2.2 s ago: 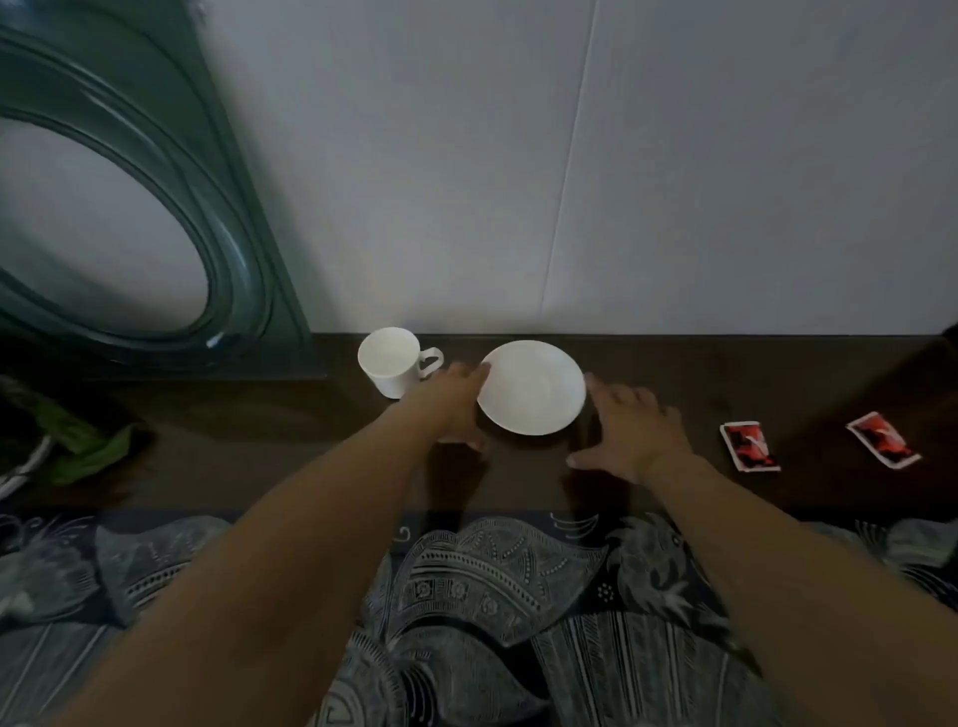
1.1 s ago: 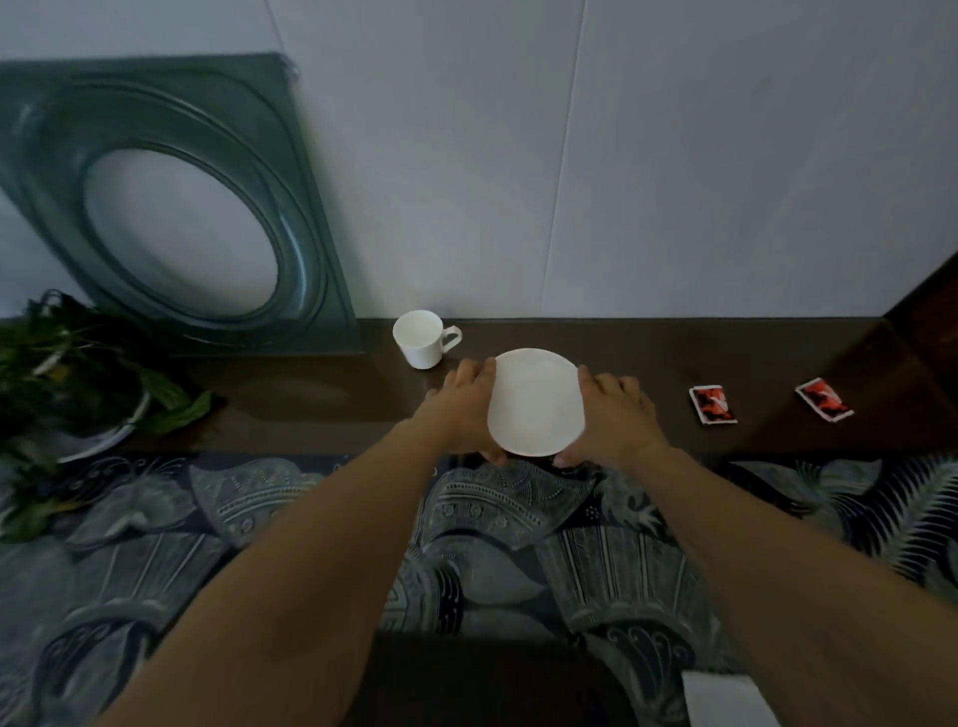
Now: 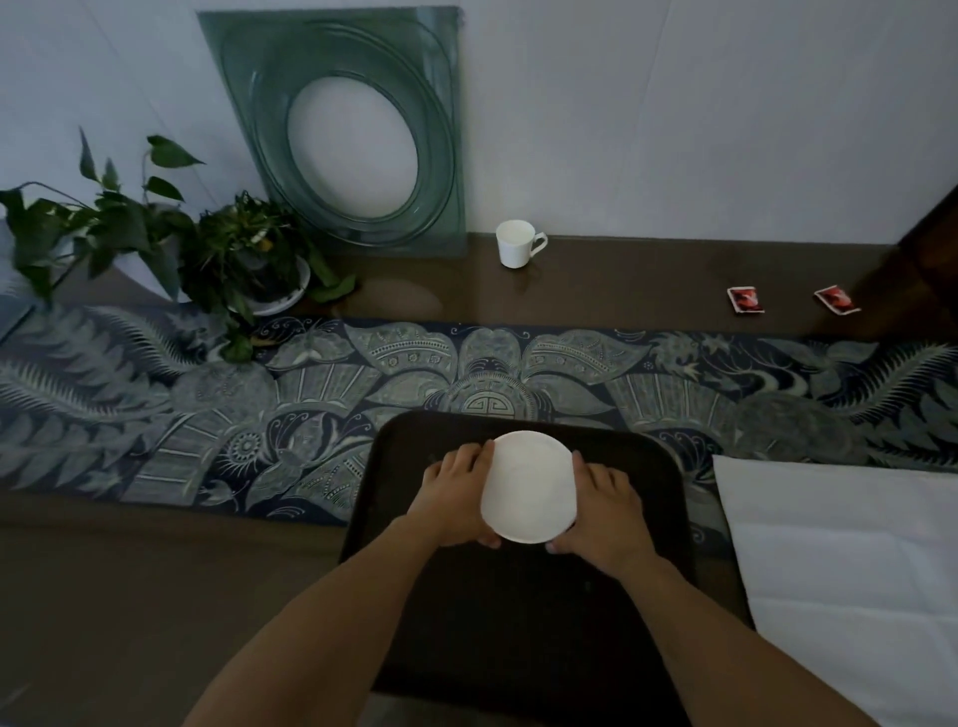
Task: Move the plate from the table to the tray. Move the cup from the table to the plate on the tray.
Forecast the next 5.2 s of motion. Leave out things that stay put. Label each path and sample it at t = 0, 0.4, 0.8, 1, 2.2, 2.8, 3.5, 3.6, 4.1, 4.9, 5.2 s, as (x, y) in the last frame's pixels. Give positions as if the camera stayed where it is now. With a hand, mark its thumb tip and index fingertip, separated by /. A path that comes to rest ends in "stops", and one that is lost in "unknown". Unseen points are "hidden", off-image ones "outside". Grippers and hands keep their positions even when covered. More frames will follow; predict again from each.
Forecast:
white saucer plate: (528, 486) (470, 484) (462, 485) (462, 487) (458, 496) stops
white cup: (516, 243) (516, 243) (516, 243) (516, 243) (516, 243) (516, 243) (520, 244) (520, 245) (491, 300) (452, 476) (456, 476)
left hand: (497, 546)/(492, 440) (440, 539)/(436, 440) (433, 537)/(428, 440) (434, 540)/(427, 442) (460, 395)/(453, 394) (496, 269)/(486, 260) (511, 264)/(507, 229) (509, 264)/(507, 229) (463, 324)/(488, 276) (434, 481)/(448, 444) (430, 474)/(452, 443)
right hand: (545, 543)/(580, 447) (482, 536)/(516, 446) (472, 536)/(507, 449) (473, 539)/(506, 452) (543, 408)/(541, 411) (554, 265)/(557, 261) (549, 235)/(542, 239) (549, 237)/(541, 242) (509, 324)/(518, 321) (446, 522)/(465, 519) (451, 518)/(470, 514)

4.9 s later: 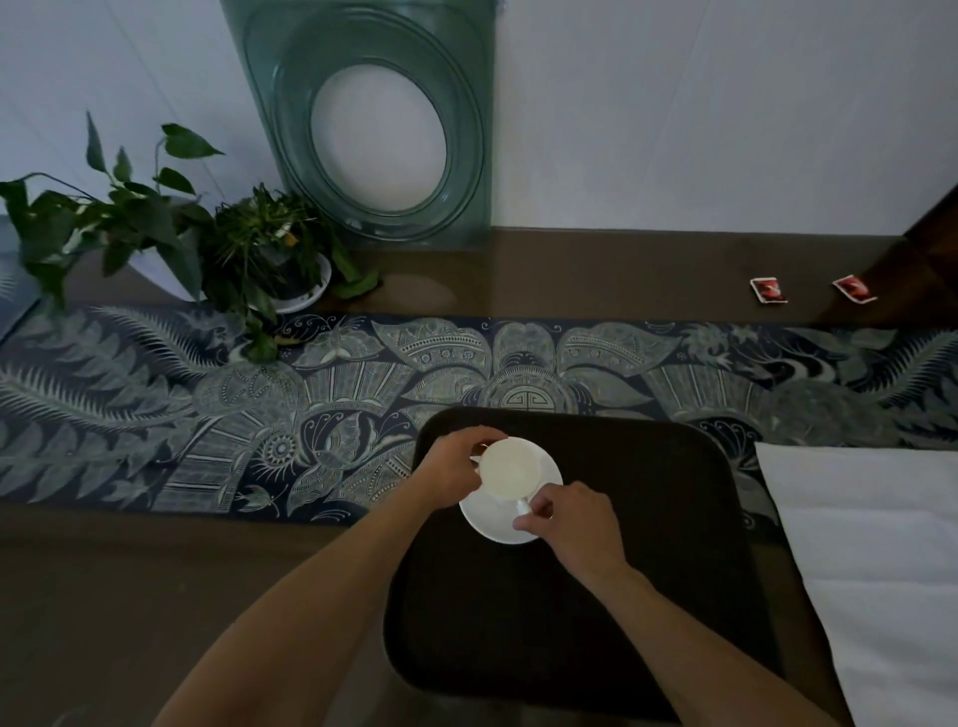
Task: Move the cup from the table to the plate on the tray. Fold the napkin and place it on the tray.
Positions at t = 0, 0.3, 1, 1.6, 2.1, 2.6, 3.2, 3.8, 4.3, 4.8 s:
white cloth napkin: (880, 570) (880, 570) (880, 570) (880, 570) (880, 570) (880, 570) (880, 570) (869, 557) (862, 549) (835, 528)
left hand: (491, 478)/(502, 439) (485, 471)/(504, 439) (473, 458)/(487, 437) (779, 620)/(747, 567) outside outside outside outside (882, 666)/(868, 656) (800, 477)/(809, 475)
right hand: (508, 519)/(526, 515) (511, 514)/(529, 510) (543, 515)/(557, 521) (907, 699)/(910, 680) outside outside outside outside outside outside

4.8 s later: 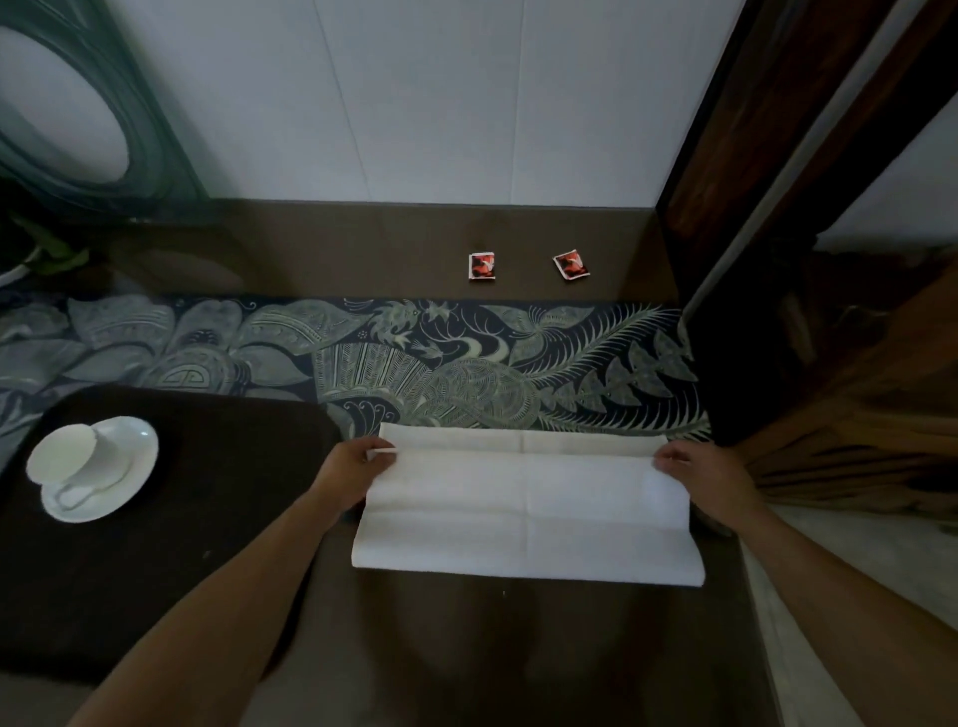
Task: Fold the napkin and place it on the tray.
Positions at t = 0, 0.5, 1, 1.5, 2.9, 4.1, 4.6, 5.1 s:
white cloth napkin: (525, 507) (522, 511) (523, 507) (524, 507) (525, 493) (547, 498) (583, 494) (584, 498)
left hand: (391, 458)/(394, 456) (386, 430)/(388, 430) (383, 423)/(380, 426) (384, 423)/(371, 426) (387, 505)/(367, 475) (481, 470)/(485, 454) (673, 491)/(657, 480) (636, 490)/(633, 482)
right hand: (656, 459)/(655, 463) (637, 449)/(640, 443) (640, 436)/(646, 436) (645, 442)/(660, 429) (623, 547)/(654, 504) (649, 527)/(664, 482) (705, 493)/(690, 473) (669, 506)/(679, 471)

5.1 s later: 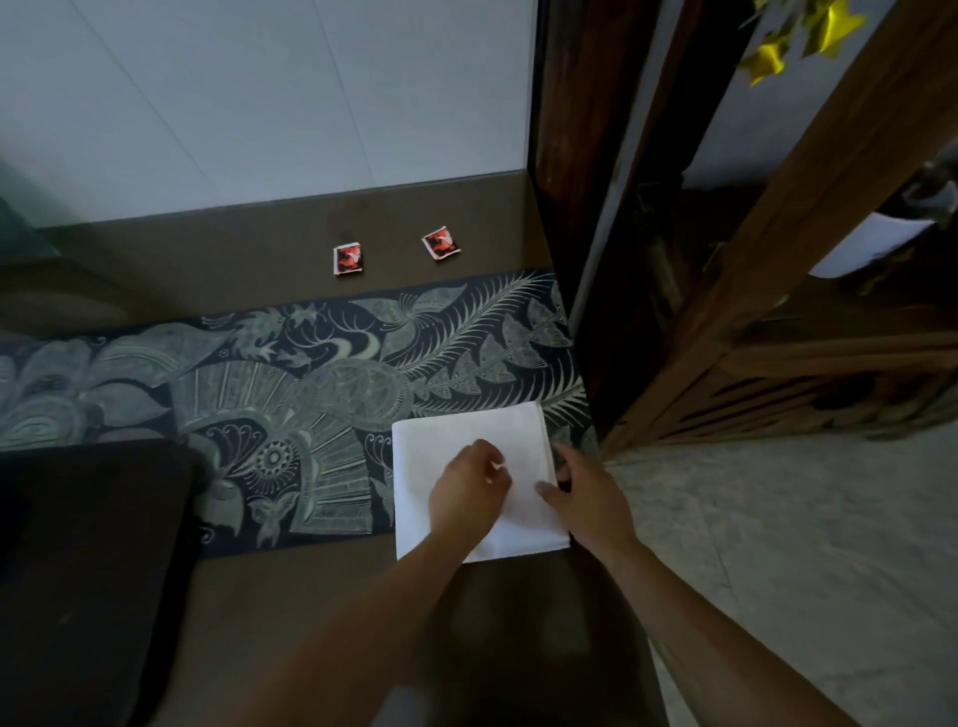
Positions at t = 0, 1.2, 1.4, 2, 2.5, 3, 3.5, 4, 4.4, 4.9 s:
white cloth napkin: (476, 483) (460, 501) (452, 519) (451, 520) (449, 518) (453, 519) (456, 520) (456, 522) (451, 534) (448, 568)
left hand: (503, 471)/(501, 463) (388, 584)/(388, 588) (385, 610)/(374, 609) (423, 518)/(399, 470) (436, 489)/(418, 444) (406, 487)/(385, 445) (380, 459)/(388, 436) (373, 463)/(383, 452) (373, 489)/(384, 472) (368, 584)/(373, 571)
right hand: (540, 481)/(552, 442) (494, 588)/(495, 523) (487, 612)/(493, 548) (472, 510)/(488, 456) (453, 488)/(462, 439) (489, 469)/(501, 424) (504, 446)/(492, 425) (505, 450)/(495, 429) (498, 466)/(492, 455) (522, 553)/(515, 549)

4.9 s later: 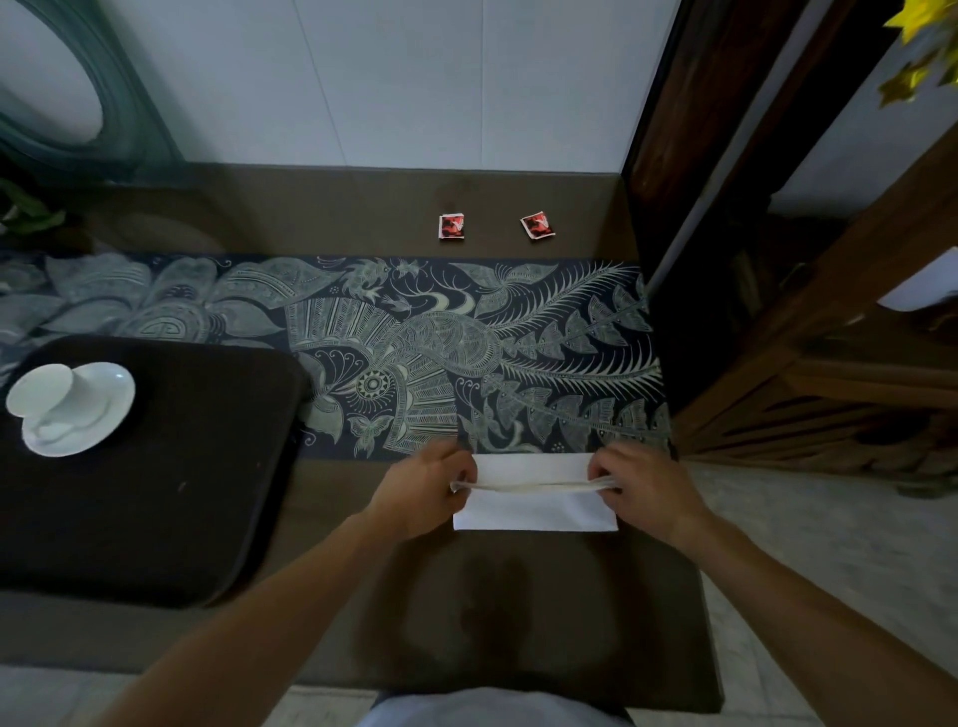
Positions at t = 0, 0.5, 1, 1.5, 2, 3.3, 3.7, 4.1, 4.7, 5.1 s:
white cloth napkin: (534, 492) (532, 496) (531, 493) (532, 496) (533, 495) (534, 500) (522, 491) (382, 476) (137, 505) (148, 532)
left hand: (462, 494)/(467, 483) (466, 529)/(469, 518) (511, 488)/(508, 472) (520, 494)/(512, 451) (493, 495)/(481, 449) (457, 475)/(466, 454) (443, 464)/(441, 449) (305, 439)/(306, 433) (77, 460)/(81, 457) (88, 514)/(89, 493)
right hand: (601, 491)/(597, 485) (600, 544)/(596, 526) (548, 484)/(550, 457) (530, 492)/(542, 448) (564, 492)/(576, 446) (597, 481)/(590, 463) (587, 483)/(589, 466) (460, 442)/(469, 426) (219, 509)/(231, 460) (210, 533)/(227, 483)

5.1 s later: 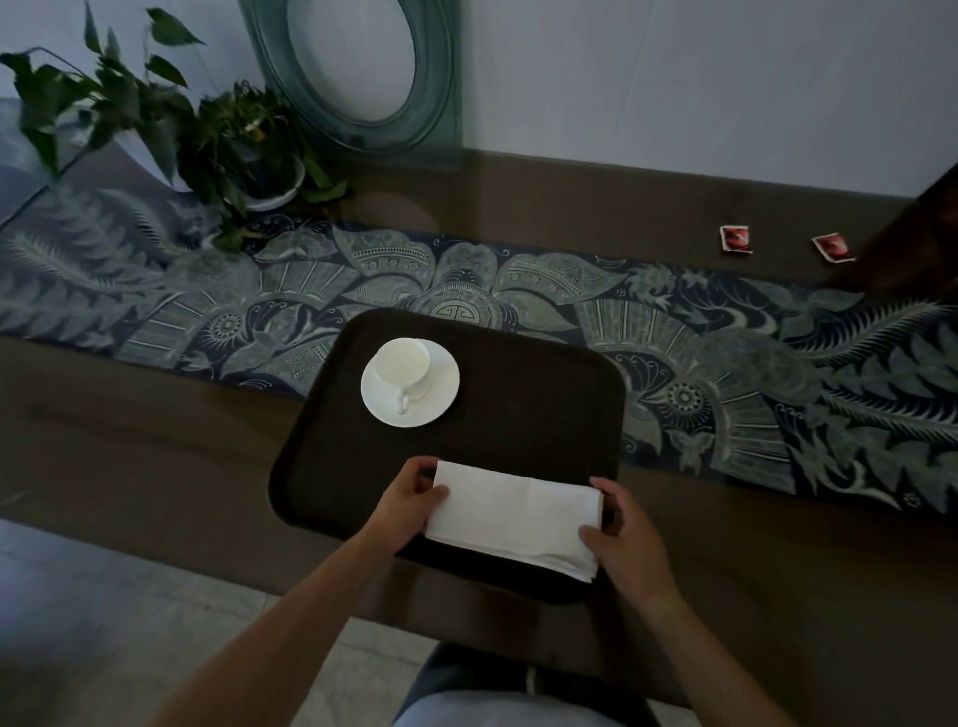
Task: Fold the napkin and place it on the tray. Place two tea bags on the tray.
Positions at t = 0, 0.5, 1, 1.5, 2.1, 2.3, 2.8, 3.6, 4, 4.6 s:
red tea bag packet: (735, 238) (735, 238) (735, 238) (735, 238) (735, 238) (735, 238) (727, 243) (756, 266) (732, 344) (555, 380)
red tea bag packet: (832, 247) (832, 247) (832, 247) (832, 247) (832, 247) (832, 247) (829, 250) (862, 290) (823, 356) (622, 391)
left hand: (442, 489)/(443, 468) (454, 497)/(448, 466) (490, 478)/(486, 442) (706, 435)/(684, 411) (749, 358)/(723, 345) (741, 294)/(718, 285) (735, 244)/(726, 223) (756, 259)/(762, 251) (733, 335)/(741, 326) (557, 364)/(561, 360)
right hand: (581, 531)/(589, 482) (588, 539)/(600, 492) (622, 517)/(630, 492) (814, 458)/(813, 453) (866, 370)/(862, 376) (863, 305)/(855, 304) (832, 250)/(819, 226) (866, 279)/(855, 279) (827, 347)/(819, 341) (630, 389)/(621, 381)

